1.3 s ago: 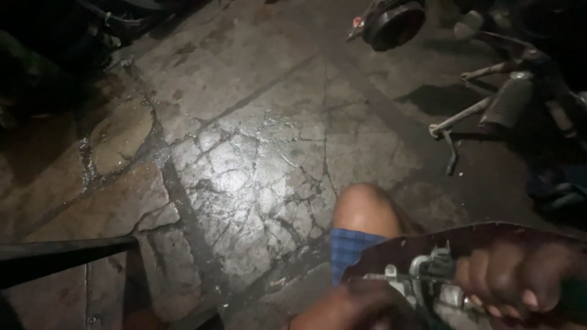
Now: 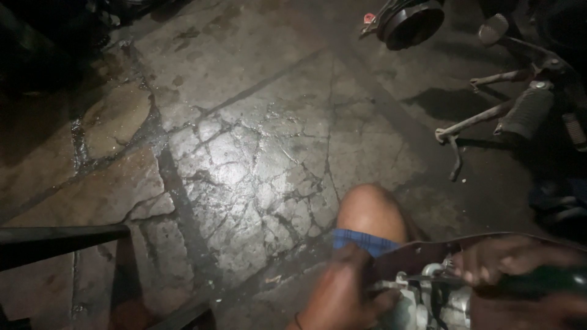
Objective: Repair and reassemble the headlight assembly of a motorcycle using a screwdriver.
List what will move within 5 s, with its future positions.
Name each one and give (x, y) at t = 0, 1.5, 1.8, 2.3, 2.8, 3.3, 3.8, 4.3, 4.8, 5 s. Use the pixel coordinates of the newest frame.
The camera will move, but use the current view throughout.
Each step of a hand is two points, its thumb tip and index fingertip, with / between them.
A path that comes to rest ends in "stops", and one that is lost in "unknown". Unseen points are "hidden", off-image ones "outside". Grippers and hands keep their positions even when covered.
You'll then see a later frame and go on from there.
green-handled screwdriver: (523, 282) outside (423, 260) (413, 249) (423, 284) (447, 264) (454, 252) (455, 265) (438, 286) hidden
maroon headlight cowl assembly: (500, 298) (515, 296) (507, 305) (516, 300) (521, 308) (526, 304) (525, 307) (530, 315) (525, 317) (524, 317)
clear turn signal lamp: (399, 310) (395, 297) (386, 285) (399, 295) (395, 309) (398, 292) (402, 292) (400, 294) (404, 304) (405, 299)
left hand: (391, 298)/(373, 258) (363, 263)/(370, 248) (372, 251)/(371, 239) (380, 262)/(376, 249) (377, 269)/(387, 237) (381, 261)/(377, 243) (389, 267)/(377, 243) (390, 266)/(375, 241) (381, 271)/(374, 242) (389, 267)/(375, 244)
right hand: (511, 260)/(491, 277) outside (442, 260)/(394, 262) (406, 267)/(417, 277) (421, 314)/(430, 318) (466, 247)/(431, 256) (506, 257)/(449, 240) (461, 241)/(436, 237) (398, 313)/(405, 270) (429, 292)/(445, 261)

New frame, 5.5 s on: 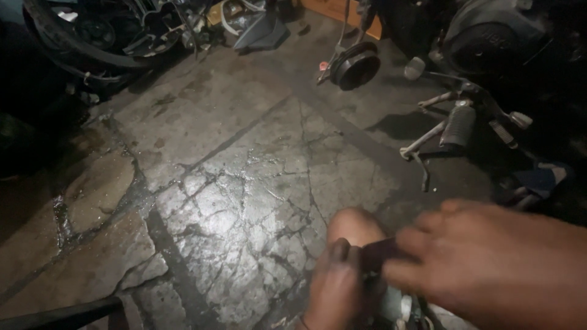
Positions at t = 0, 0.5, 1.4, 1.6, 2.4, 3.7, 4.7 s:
green-handled screwdriver: hidden hidden hidden hidden (441, 236) (503, 246) (495, 301)
maroon headlight cowl assembly: (495, 303) (493, 309) (490, 300) (487, 299) (486, 296) (472, 289) (449, 272)
clear turn signal lamp: (394, 306) (398, 315) (396, 312) (391, 306) (390, 303) (388, 296) (381, 277)
left hand: (381, 280)/(356, 255) (376, 283)/(354, 260) (381, 281)/(356, 257) (385, 288)/(354, 255) (378, 282)/(385, 261) (340, 273)/(343, 266) (380, 325)/(360, 275)
right hand: (444, 305)/(419, 276) outside/(415, 297) outside/(402, 302) (419, 282)/(391, 252) (447, 249)/(419, 226) (552, 260)/(547, 239) (463, 319)/(469, 315)

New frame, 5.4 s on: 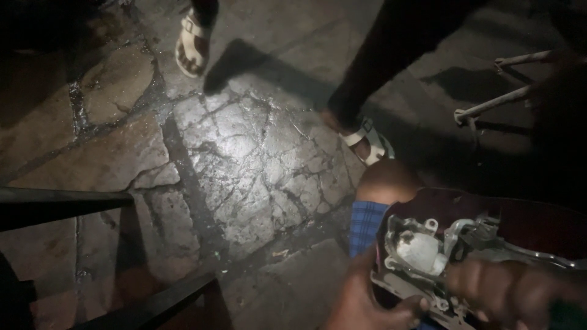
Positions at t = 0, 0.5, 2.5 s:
green-handled screwdriver: (561, 312) (465, 249) hidden
left hand: (428, 300)/(406, 241) (423, 302)/(397, 234) (433, 290)/(409, 224)
right hand: (519, 307)/(513, 313) (487, 239)/(432, 252) (464, 310)/(422, 268)

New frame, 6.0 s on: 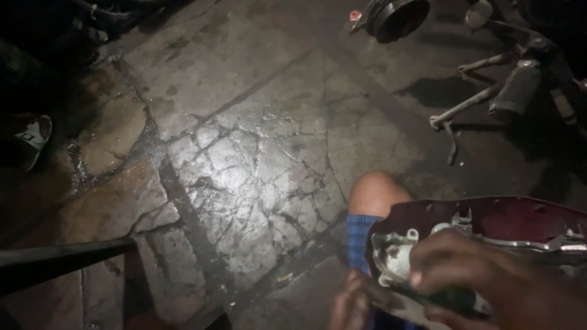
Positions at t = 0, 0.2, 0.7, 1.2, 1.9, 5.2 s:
green-handled screwdriver: (445, 299) (438, 313) (436, 310) (434, 312) (515, 252) (476, 199)
maroon headlight cowl assembly: hidden (504, 264) (498, 268) (498, 272) (494, 277) outside
clear turn signal lamp: hidden (401, 259) (389, 261) (397, 262) (405, 268) (419, 230)
right hand: (438, 323)/(421, 283) (459, 328)/(429, 282) (445, 327)/(431, 287) (474, 313)/(407, 309) (469, 285)/(456, 248) (441, 223)/(432, 203)

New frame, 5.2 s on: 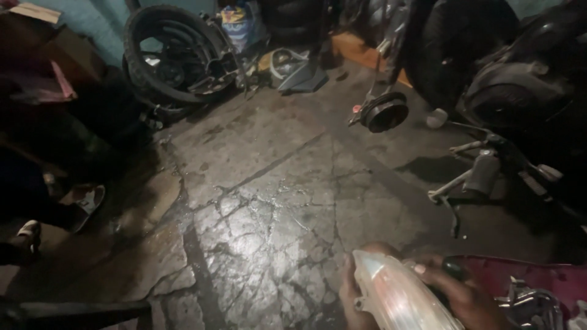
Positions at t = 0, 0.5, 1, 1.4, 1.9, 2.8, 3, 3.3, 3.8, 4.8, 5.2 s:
green-handled screwdriver: (452, 270) (445, 267) (452, 274) (465, 283) hidden hidden hidden hidden hidden outside outside
maroon headlight cowl assembly: (523, 298) (523, 298) (523, 298) (523, 298) (523, 298) (476, 310) (475, 313) (479, 323) (488, 326) (473, 308) (463, 313)
clear turn signal lamp: (399, 295) (398, 300) (397, 299) (396, 295) (510, 257) outside outside outside outside outside outside
right hand: (423, 291)/(413, 271) (421, 294)/(413, 288) (421, 297)/(411, 282) (435, 302)/(425, 285) (569, 311)/(553, 280) outside outside outside outside outside outside

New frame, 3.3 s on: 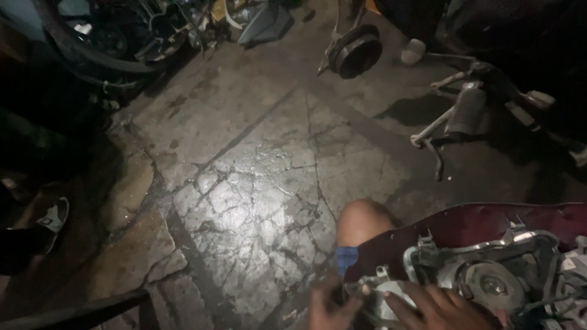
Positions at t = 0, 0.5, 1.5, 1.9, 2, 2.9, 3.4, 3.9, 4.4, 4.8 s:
green-handled screwdriver: hidden hidden (404, 329) (419, 322) (418, 320) (427, 317) (413, 307) (415, 307) (416, 305) (418, 311)
maroon headlight cowl assembly: (482, 270) (490, 270) (478, 268) (465, 276) (467, 274) (479, 265) (475, 260) (485, 267) (496, 271) (505, 272)
clear turn signal lamp: (385, 298) (387, 296) (390, 308) (398, 304) (398, 302) (405, 290) (394, 287) (400, 287) stops
left hand: (362, 290)/(346, 276) (355, 288)/(352, 275) (366, 303)/(360, 287) (374, 297)/(367, 281) (372, 292)/(368, 282) (378, 273)/(378, 262) (359, 258)/(365, 252) (381, 280)/(370, 254) (384, 273)/(378, 259) (384, 281)/(374, 261)
right hand: outside/(390, 296) (401, 329)/(393, 304) outside/(398, 287) outside/(412, 288) outside/(411, 289) outside/(416, 280) (410, 324)/(409, 274) (411, 324)/(401, 268) (413, 320)/(408, 263) (418, 325)/(411, 268)

